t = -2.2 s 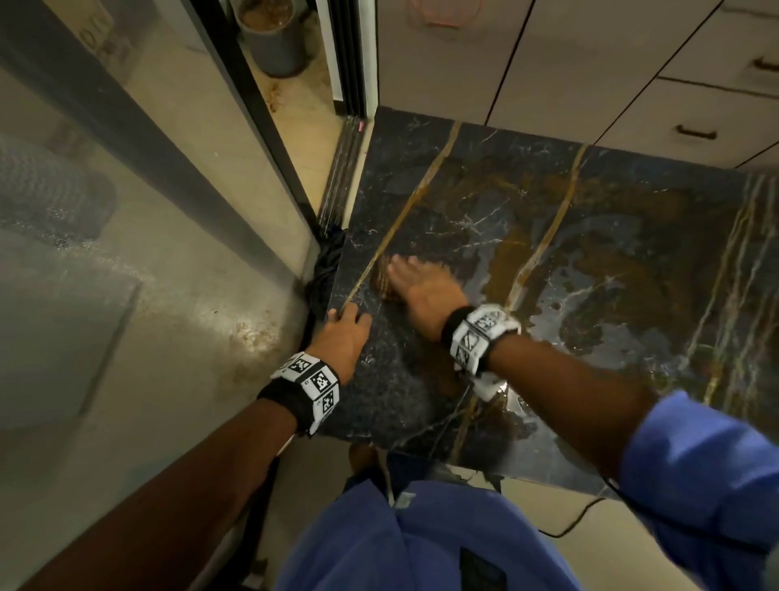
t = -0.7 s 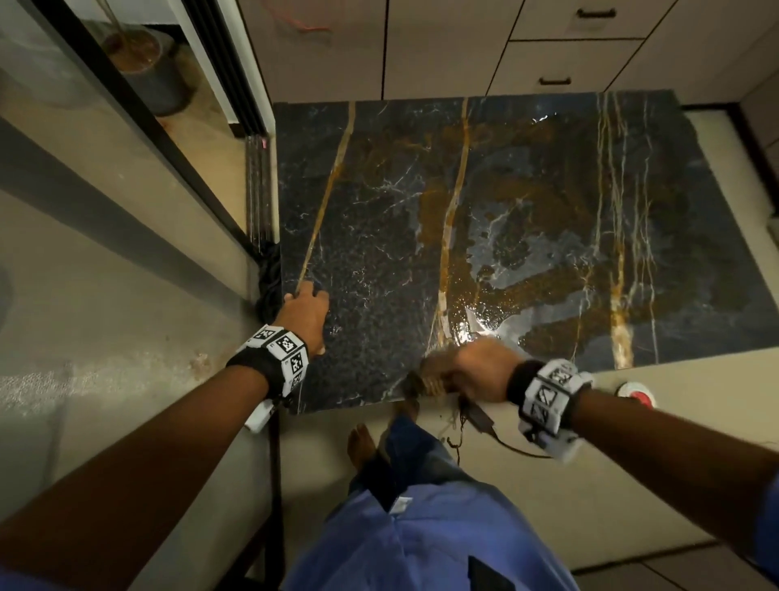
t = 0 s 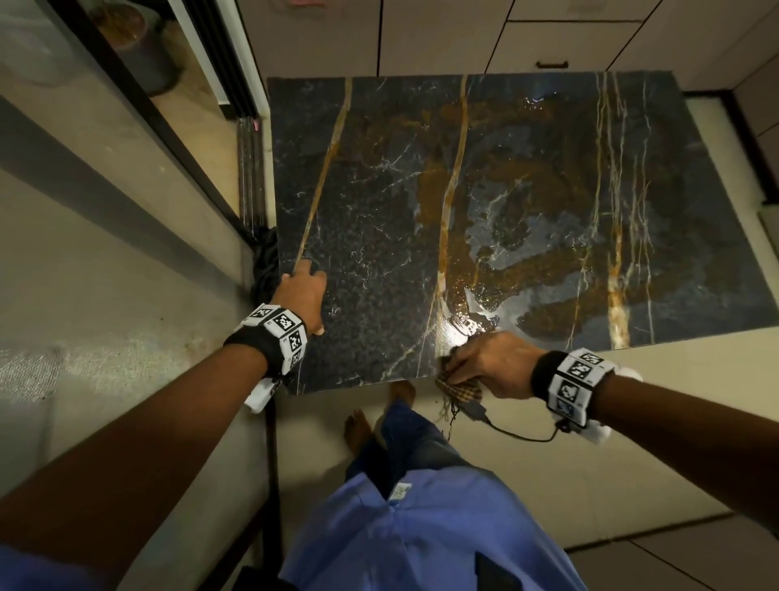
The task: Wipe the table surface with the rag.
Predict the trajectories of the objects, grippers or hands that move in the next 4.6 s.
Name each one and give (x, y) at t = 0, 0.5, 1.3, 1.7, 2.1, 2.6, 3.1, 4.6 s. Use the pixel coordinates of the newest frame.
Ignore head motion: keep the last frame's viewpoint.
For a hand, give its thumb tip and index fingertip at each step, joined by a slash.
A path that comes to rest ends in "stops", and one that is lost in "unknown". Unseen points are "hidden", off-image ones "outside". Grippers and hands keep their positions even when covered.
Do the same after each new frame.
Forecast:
brown checkered rag: (460, 385) (303, 294) (288, 376) (307, 268) (334, 238) (348, 208) (309, 199) (278, 70)
left hand: (321, 335)/(316, 288) (266, 306)/(275, 277) (274, 297)/(274, 286) (305, 309)/(295, 280) (327, 301)/(302, 264) (332, 291)/(318, 255) (327, 256)/(324, 240) (321, 225)/(307, 143)
right hand: (472, 384)/(447, 379) (325, 304)/(306, 287) (314, 378)/(289, 368) (328, 281)/(308, 245) (362, 241)/(331, 213) (359, 210)/(349, 201) (323, 197)/(313, 194) (297, 75)/(287, 69)

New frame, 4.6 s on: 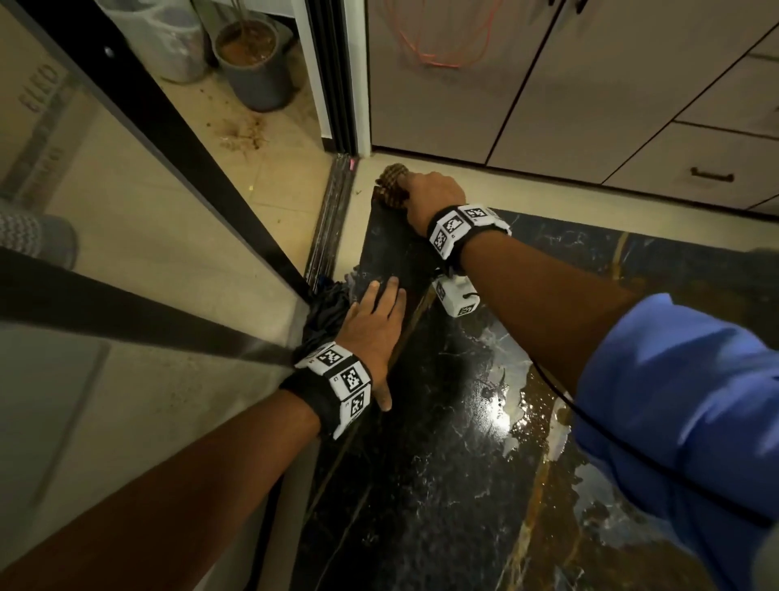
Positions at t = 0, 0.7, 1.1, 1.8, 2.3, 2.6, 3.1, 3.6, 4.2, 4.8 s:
brown checkered rag: (391, 186) (466, 195) (423, 243) (481, 248) (454, 328) (527, 267) (530, 334) (497, 439) (520, 482) (528, 419)
left hand: (386, 409)/(399, 288) (388, 407)/(399, 289) (388, 409)/(399, 289) (387, 408)/(400, 289) (387, 409)/(400, 289) (386, 410)/(399, 289) (385, 411)/(398, 291) (389, 415)/(399, 292) (396, 420)/(386, 367) (448, 473)/(444, 400)
right hand: (411, 198)/(402, 184) (476, 214)/(477, 204) (443, 274)/(437, 231) (510, 282)/(497, 232) (488, 359)/(462, 311) (547, 292)/(534, 267) (552, 353)/(536, 321) (522, 474)/(505, 436) (533, 488)/(503, 460) (530, 445)/(541, 380)

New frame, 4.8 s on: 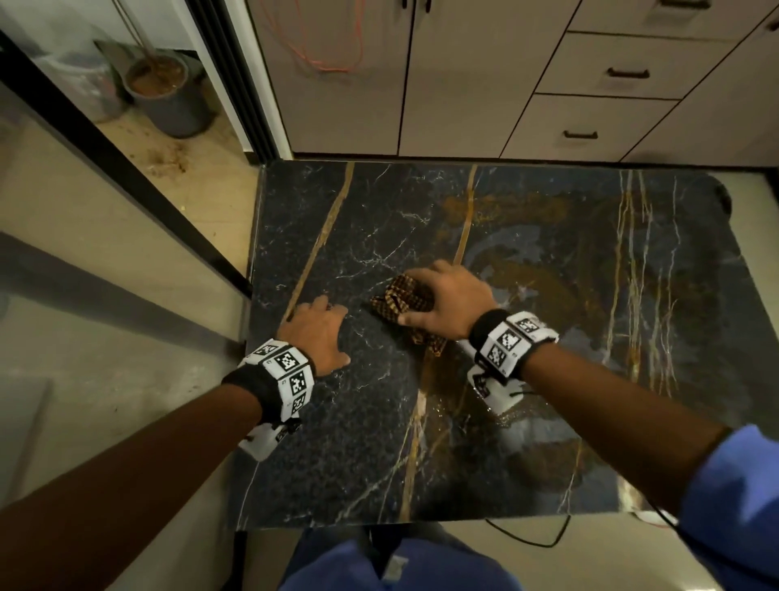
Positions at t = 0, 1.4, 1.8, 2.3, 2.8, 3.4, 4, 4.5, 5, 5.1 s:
brown checkered rag: (402, 302) (412, 423) (412, 325) (498, 465) (407, 466) (480, 461) (525, 452) (446, 467) (425, 444) (434, 430)
left hand: (349, 360)/(342, 308) (348, 387)/(344, 317) (356, 430)/(348, 376) (362, 498)/(364, 415) (362, 507)/(364, 419) (368, 509)/(372, 398) stops
right hand: (403, 317)/(409, 273) (435, 420)/(410, 404) (437, 339)/(417, 310) (522, 459)/(493, 440) (428, 490)/(416, 446) (487, 489)/(501, 451) (530, 478)/(541, 443) (467, 458)/(461, 441) (431, 472)/(437, 427) (446, 455)/(449, 414)

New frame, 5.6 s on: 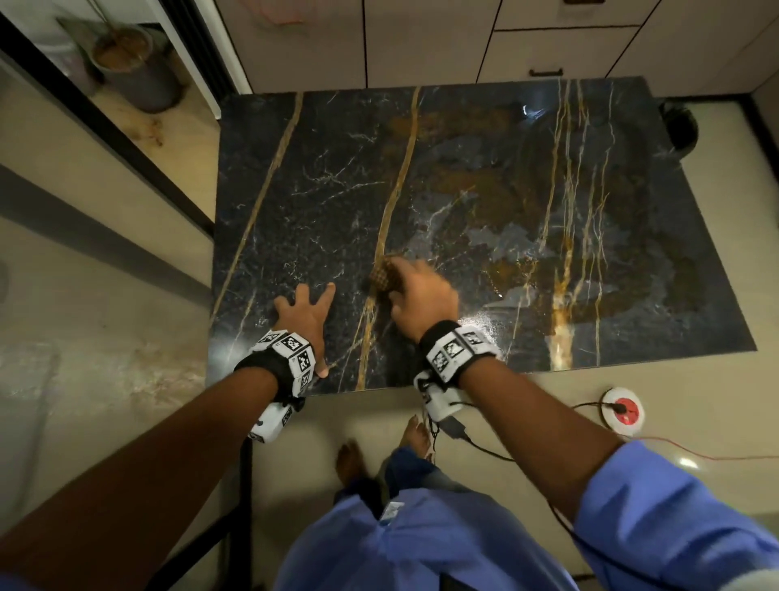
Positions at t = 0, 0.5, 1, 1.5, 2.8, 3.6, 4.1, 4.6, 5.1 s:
brown checkered rag: (382, 278) (489, 231) (420, 215) (359, 252) (351, 165) (418, 116) (371, 115) (387, 98) (449, 78)
left hand: (323, 371)/(329, 284) (324, 375)/(330, 285) (324, 377)/(327, 290) (326, 374)/(327, 287) (339, 211)/(336, 155) (342, 182)/(340, 122) stops
right hand: (396, 294)/(396, 262) (498, 246)/(498, 221) (434, 222)/(426, 207) (371, 265)/(361, 247) (367, 176)/(358, 159) (436, 126)/(432, 106) (384, 123)/(375, 107) (396, 107)/(394, 84) (455, 87)/(454, 69)

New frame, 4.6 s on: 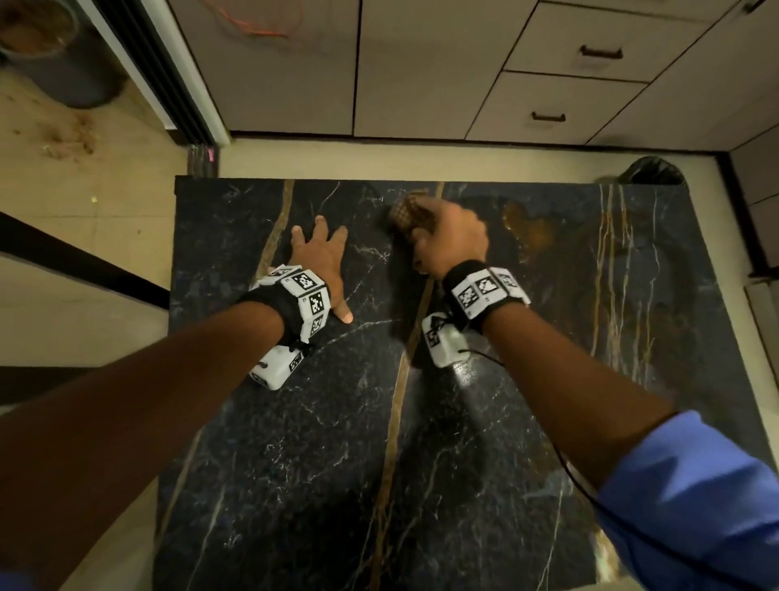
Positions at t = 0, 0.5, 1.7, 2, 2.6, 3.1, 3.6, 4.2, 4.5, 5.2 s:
brown checkered rag: (410, 213) (485, 185) (394, 190) (393, 216) (424, 511) (375, 460) (401, 452) outside (479, 494) (659, 530)
left hand: (348, 321)/(342, 226) (346, 321)/(339, 227) (348, 320)/(340, 226) (351, 325)/(342, 240) (323, 440)/(307, 406) (327, 539)/(306, 490) outside/(312, 521) (335, 580)/(325, 523) (385, 563)/(380, 507) (481, 549)/(483, 486)
right hand: (422, 227)/(420, 196) (493, 201)/(492, 174) (413, 205)/(403, 170) (407, 232)/(396, 195) (445, 501)/(414, 493) (402, 467)/(371, 444) (417, 464)/(393, 435) outside (505, 491)/(472, 480) (663, 562)/(681, 525)

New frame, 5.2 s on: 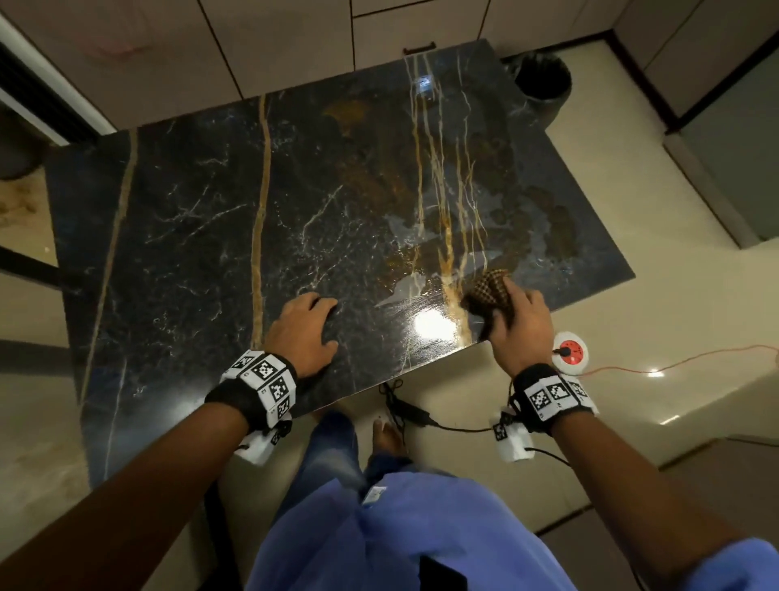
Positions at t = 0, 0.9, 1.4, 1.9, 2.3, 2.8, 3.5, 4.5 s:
brown checkered rag: (488, 294) (397, 280) (448, 228) (434, 209) (350, 226) (380, 191) (357, 174) (371, 149)
left hand: (336, 342)/(332, 299) (347, 348)/(344, 285) (348, 328)/(338, 281) (327, 262)/(317, 218) (324, 264)/(320, 220) (322, 262)/(322, 215) (323, 261)/(320, 215) (299, 199)/(301, 148)
right hand: (496, 315)/(504, 284) (405, 299)/(398, 270) (468, 239)/(456, 215) (445, 220)/(440, 199) (357, 240)/(348, 217) (393, 206)/(384, 188) (372, 190)/(363, 170) (384, 161)/(373, 147)

